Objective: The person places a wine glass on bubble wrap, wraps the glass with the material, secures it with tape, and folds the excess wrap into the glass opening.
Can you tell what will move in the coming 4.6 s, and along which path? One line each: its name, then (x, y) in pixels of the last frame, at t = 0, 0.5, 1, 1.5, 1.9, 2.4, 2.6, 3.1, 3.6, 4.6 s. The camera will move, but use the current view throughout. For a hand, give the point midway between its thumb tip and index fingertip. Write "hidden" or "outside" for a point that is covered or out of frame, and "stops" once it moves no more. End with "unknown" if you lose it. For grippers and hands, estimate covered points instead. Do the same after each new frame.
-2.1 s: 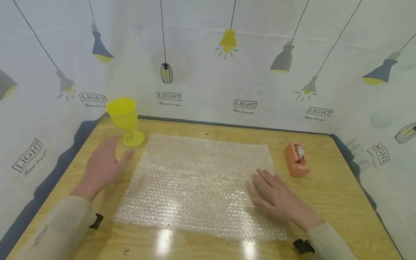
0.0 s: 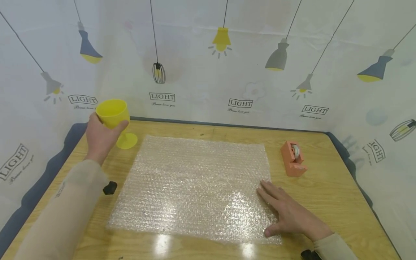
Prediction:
yellow plastic wine glass: (118, 121) (118, 121) (119, 122) (123, 123) (124, 126) (131, 131) (135, 133) (146, 139) (158, 144) (184, 155)
left hand: (119, 117) (122, 117) (122, 117) (127, 118) (128, 120) (136, 126) (141, 128) (151, 134) (163, 137) (187, 145)

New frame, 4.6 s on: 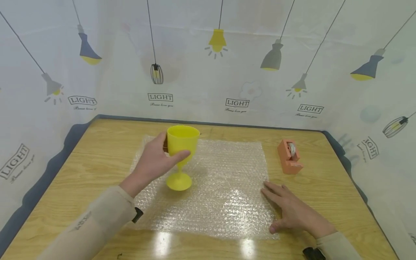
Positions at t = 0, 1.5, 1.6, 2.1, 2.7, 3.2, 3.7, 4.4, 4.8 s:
yellow plastic wine glass: (181, 153) (218, 169) (220, 170) (231, 176) (242, 182) (249, 188) (255, 190) stops
left hand: (185, 144) (221, 159) (223, 160) (234, 163) (242, 166) (249, 171) (253, 174) (254, 176) (252, 177)

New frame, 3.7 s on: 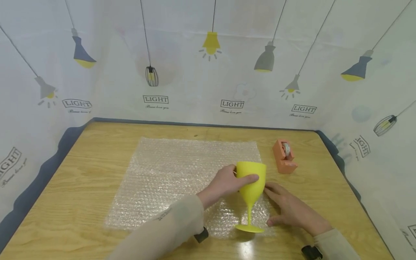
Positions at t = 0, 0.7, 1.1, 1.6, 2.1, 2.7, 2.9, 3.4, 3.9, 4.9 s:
right hand: (261, 200) (261, 201) (261, 200) (261, 200) (262, 200) (262, 199) (263, 197) (265, 186) stops

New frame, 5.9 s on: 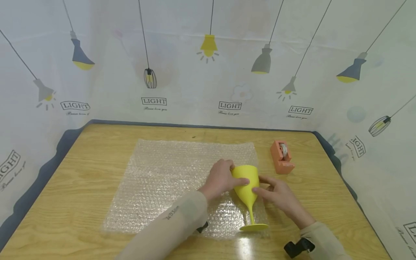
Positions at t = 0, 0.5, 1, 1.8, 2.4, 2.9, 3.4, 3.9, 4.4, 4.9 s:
yellow plastic wine glass: (247, 191) (245, 190) (242, 191) (237, 190) (233, 190) (230, 190) (227, 190) (226, 189) stops
clear bubble wrap sheet: (191, 186) (190, 186) (189, 186) (186, 186) (184, 186) (184, 184) stops
left hand: (241, 175) (238, 176) (235, 172) (234, 178) (235, 178) (232, 179) (225, 175) (224, 178) stops
right hand: (254, 180) (250, 180) (246, 179) (239, 179) (234, 180) (234, 179) (236, 178) (234, 176) (234, 174) (230, 174)

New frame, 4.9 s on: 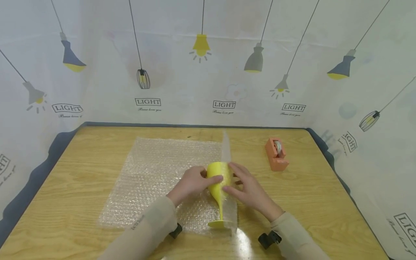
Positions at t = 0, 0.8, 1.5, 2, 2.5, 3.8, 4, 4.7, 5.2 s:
yellow plastic wine glass: (219, 187) (215, 187) (211, 185) (210, 185) (210, 184) (206, 184) (204, 184) (199, 184) (198, 184)
left hand: (217, 176) (209, 178) (204, 172) (207, 170) (205, 171) (202, 175) (201, 179) stops
right hand: (226, 172) (217, 173) (210, 173) (208, 173) (211, 172) (212, 171) (210, 171) (206, 175) (204, 177)

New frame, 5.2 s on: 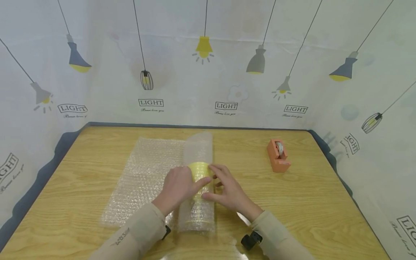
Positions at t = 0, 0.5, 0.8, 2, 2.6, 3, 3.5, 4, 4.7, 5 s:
yellow plastic wine glass: (199, 184) (196, 184) (194, 184) (200, 183) (197, 184) (195, 184) (193, 184) (190, 184) (187, 185) (186, 185)
left hand: (201, 180) (197, 180) (193, 177) (199, 174) (195, 176) (190, 178) (186, 177) (183, 177) (186, 174) (186, 174)
right hand: (206, 177) (208, 180) (206, 180) (211, 178) (208, 177) (206, 176) (203, 177) (198, 178) (193, 179) (193, 178)

